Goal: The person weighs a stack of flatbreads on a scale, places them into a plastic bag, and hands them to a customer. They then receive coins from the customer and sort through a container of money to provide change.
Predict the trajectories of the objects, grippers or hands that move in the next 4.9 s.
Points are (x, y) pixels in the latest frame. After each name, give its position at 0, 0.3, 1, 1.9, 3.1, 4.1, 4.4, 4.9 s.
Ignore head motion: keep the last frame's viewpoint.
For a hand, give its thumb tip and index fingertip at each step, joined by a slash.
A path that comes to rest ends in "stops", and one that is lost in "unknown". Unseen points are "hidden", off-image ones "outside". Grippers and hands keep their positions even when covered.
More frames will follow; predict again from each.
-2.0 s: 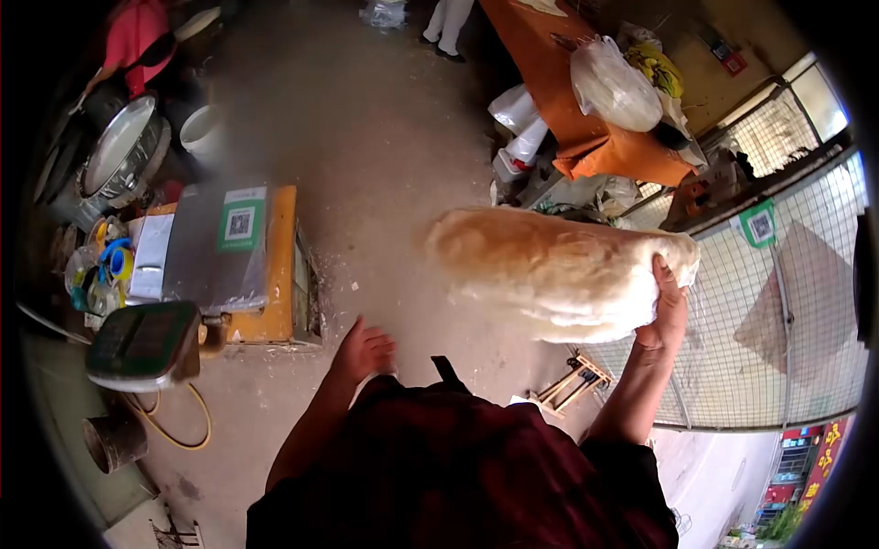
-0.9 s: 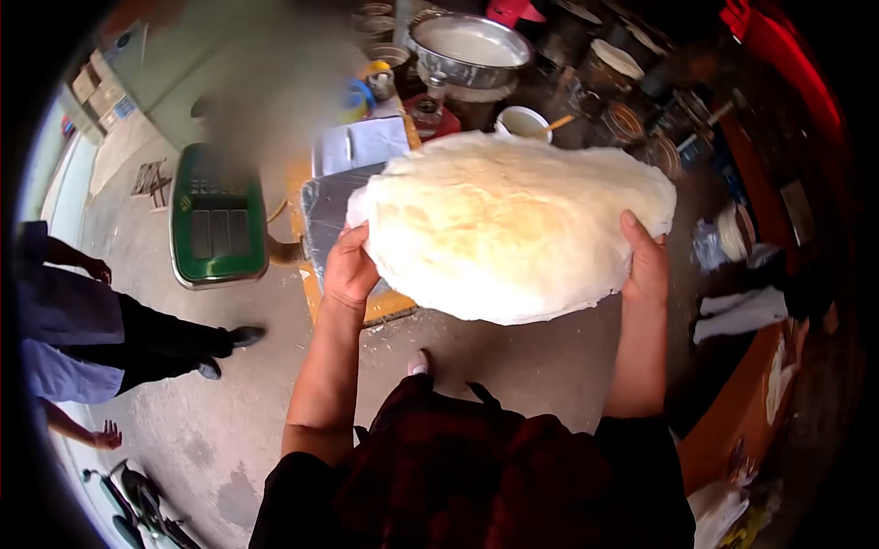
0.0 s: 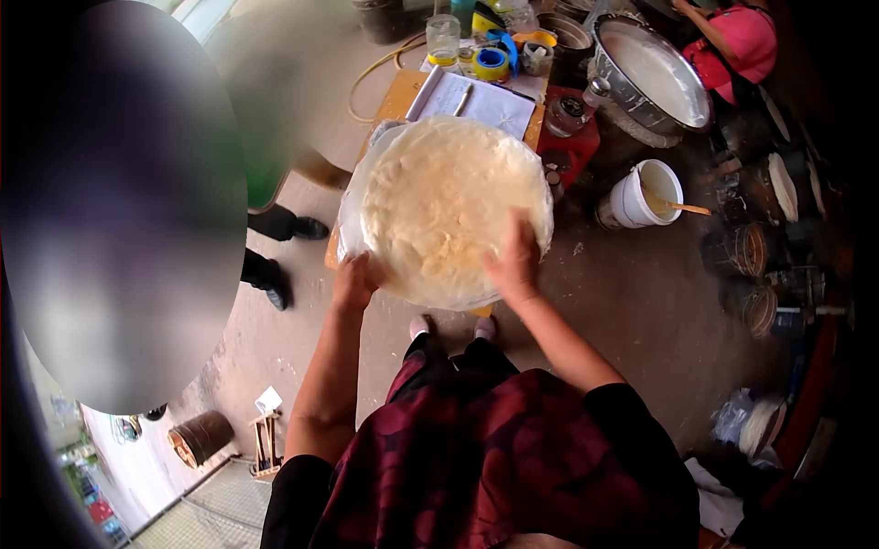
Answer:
left hand: (370, 255)/(364, 237) (367, 250)/(375, 250) (381, 262)/(382, 257) (365, 255)/(402, 253) (385, 336)/(386, 343) (477, 391)/(482, 395) (509, 423)/(510, 425) (539, 448)/(538, 451)
right hand: (482, 251)/(511, 208) (426, 300)/(419, 252) (417, 274)/(425, 267) (408, 283)/(409, 281) (543, 354)/(541, 357) (565, 270)/(564, 272) (586, 293)/(587, 296) (592, 311)/(596, 314)

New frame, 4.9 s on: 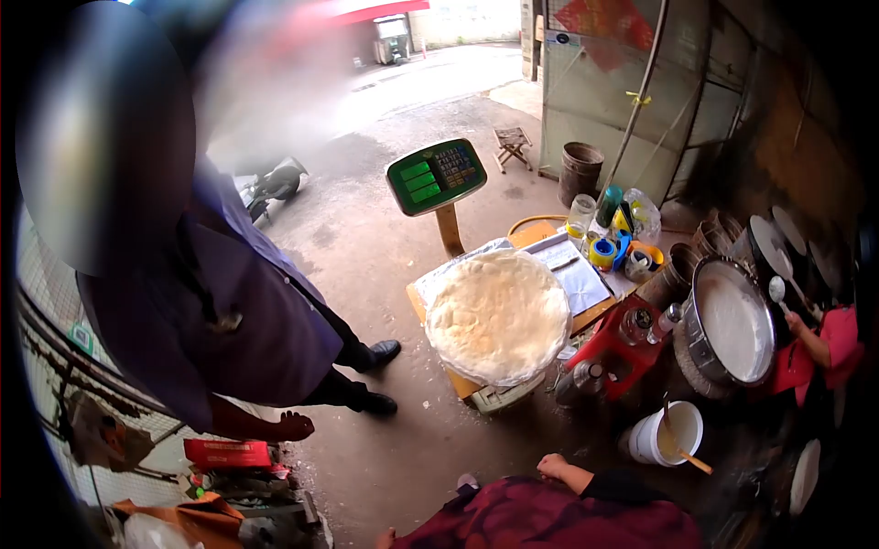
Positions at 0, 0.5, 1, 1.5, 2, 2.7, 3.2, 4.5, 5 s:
left hand: (401, 524)/(398, 528) outside outside outside outside outside outside outside outside
right hand: (539, 469)/(540, 474) (542, 461)/(546, 462) (437, 499)/(440, 497) (394, 528)/(399, 526) outside outside outside outside outside

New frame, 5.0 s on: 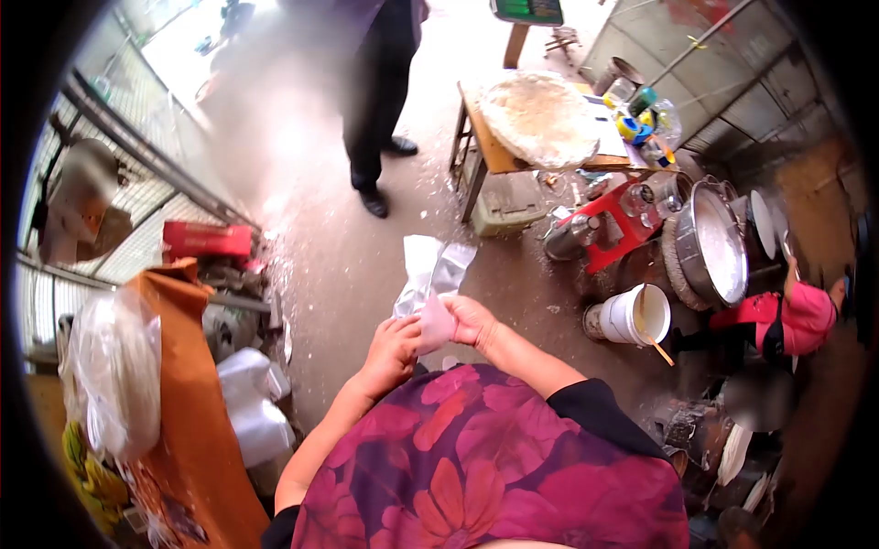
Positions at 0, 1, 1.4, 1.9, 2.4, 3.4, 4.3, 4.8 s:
stack of round flatbreads: (538, 118) (538, 118) (538, 118) (538, 118) (538, 118) (537, 112) (545, 83) (556, 54)
clear plastic bag: (431, 285) (399, 271) (381, 286) (356, 270) (372, 277) (398, 233) (414, 173) (436, 131)
left hand: (409, 353)/(439, 340) (356, 242)/(363, 245) (330, 231)/(328, 240) (283, 280)/(281, 264) (298, 285)/(304, 274) (383, 269)/(386, 269) (391, 186)/(387, 188) (438, 103)/(453, 121)
right hand: (436, 294)/(423, 292) (436, 266)/(443, 277) (441, 292)/(468, 248) (429, 227)/(425, 226) (459, 225)/(455, 229) (513, 138)/(515, 118) (553, 94)/(553, 92) (605, 25)/(599, 27)

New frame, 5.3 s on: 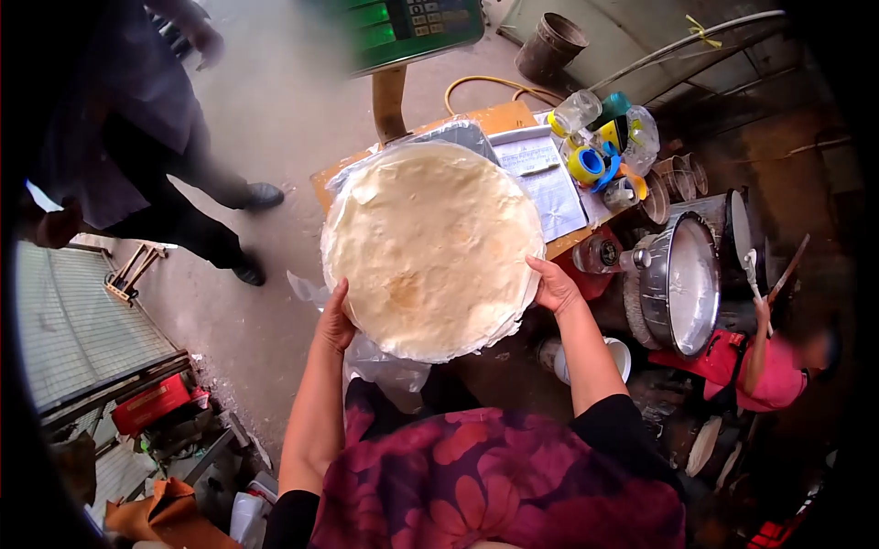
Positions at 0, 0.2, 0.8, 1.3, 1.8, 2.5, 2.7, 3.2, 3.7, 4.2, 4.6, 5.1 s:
stack of round flatbreads: (431, 251) (438, 247) (498, 234) (496, 237) (488, 256) (488, 421) (489, 391) (506, 326) (524, 311) (548, 269) (467, 205) (439, 212)
clear plastic bag: (378, 368) (397, 363) (388, 282) (388, 282) (388, 282) (342, 340) (397, 404) (430, 261) (498, 257) (544, 300) (494, 274) (451, 253)
left hand: (344, 276)/(362, 270) (367, 277)/(367, 270) (533, 283)/(490, 238) (545, 301)/(505, 241) (507, 320)/(481, 260) (302, 301)/(314, 323) (405, 428)/(417, 426) (341, 385)/(336, 398) (416, 423)/(419, 401) (421, 432)/(425, 431) (462, 449)/(455, 446) (405, 419)/(400, 418)
right hand: (527, 259)/(510, 251) (522, 251)/(512, 243) (532, 260)/(514, 243) (522, 246)/(514, 243) (519, 251)/(513, 240) (545, 427)/(532, 417) (531, 406)/(518, 394) (561, 360)/(562, 340) (590, 359)/(599, 328) (600, 315)/(615, 289) (509, 234)/(504, 220) (472, 260)/(461, 254)

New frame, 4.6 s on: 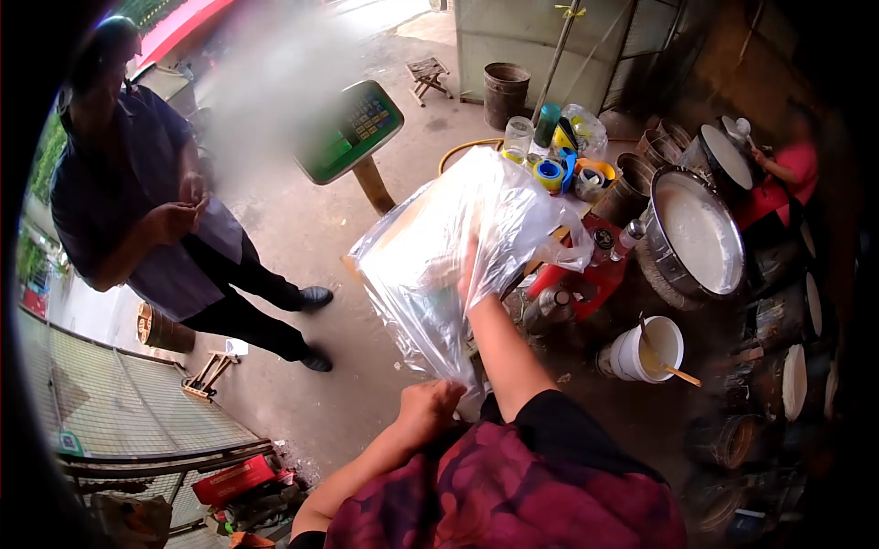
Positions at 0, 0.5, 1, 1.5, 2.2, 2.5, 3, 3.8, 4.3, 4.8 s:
stack of round flatbreads: (446, 236) (430, 249) (430, 252) (430, 252) (430, 252) (430, 252) (430, 252) (428, 267) (433, 281) (422, 266)
clear plastic bag: (453, 261) (439, 269) (442, 276) (451, 239) (424, 244) (414, 240) (417, 245) (419, 257) (428, 278) (418, 261)
left hand: (458, 391)/(453, 391) (428, 397)/(425, 398) (434, 407)/(430, 406) (469, 300)/(476, 306) (449, 270)/(445, 264) (454, 281)/(445, 263) (442, 261)/(440, 259) (422, 263)/(413, 260) (396, 313)/(405, 321) (431, 277)/(422, 274)
right hand: (471, 239)/(468, 232) (457, 270)/(447, 268) (543, 290)/(561, 271) (476, 308)/(478, 293) (474, 274)/(469, 273) (438, 270)/(432, 266) (441, 248)/(439, 239) (420, 246)/(424, 264) (449, 239)/(459, 243) (425, 262)/(423, 259)

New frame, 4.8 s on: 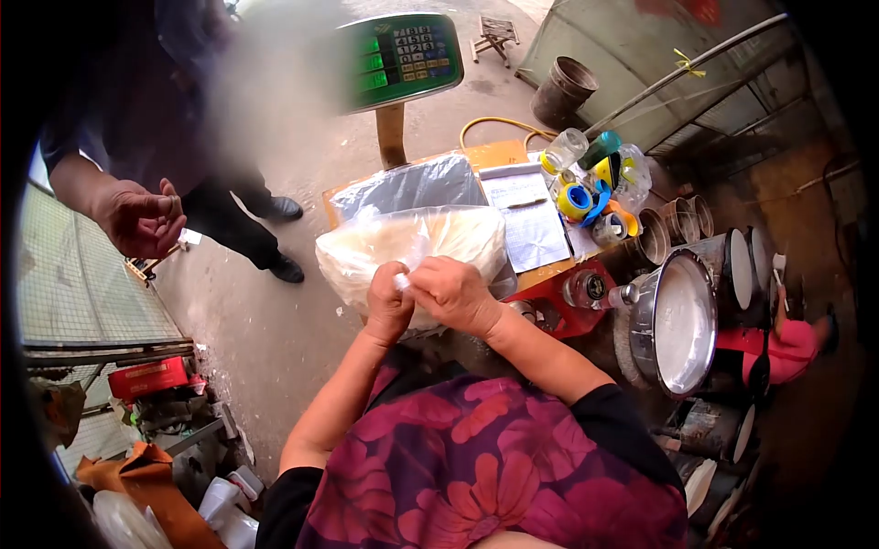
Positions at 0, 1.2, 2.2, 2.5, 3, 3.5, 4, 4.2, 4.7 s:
stack of round flatbreads: (409, 254) (410, 256) (431, 253) stops
clear plastic bag: (409, 258) (409, 259) (431, 253) stops
silver coins: hidden (179, 206) (179, 206) (179, 206) (194, 321) (285, 344) (452, 394) (535, 397) (608, 396)
left hand: (416, 283)/(408, 276) (400, 270)/(399, 268) (351, 297)/(339, 285) (305, 333)/(307, 332) (270, 368)/(274, 367) (314, 366)/(318, 366) (417, 369)/(416, 348) (453, 364)/(456, 351) (472, 362)/(478, 362)
right hand: (420, 280)/(419, 274) (414, 274)/(411, 271) (400, 228)/(383, 231) (316, 215)/(281, 244) (265, 240)/(236, 254) (352, 298)/(336, 261) (471, 316)/(416, 312) (498, 334)/(456, 325) (532, 371)/(511, 343)

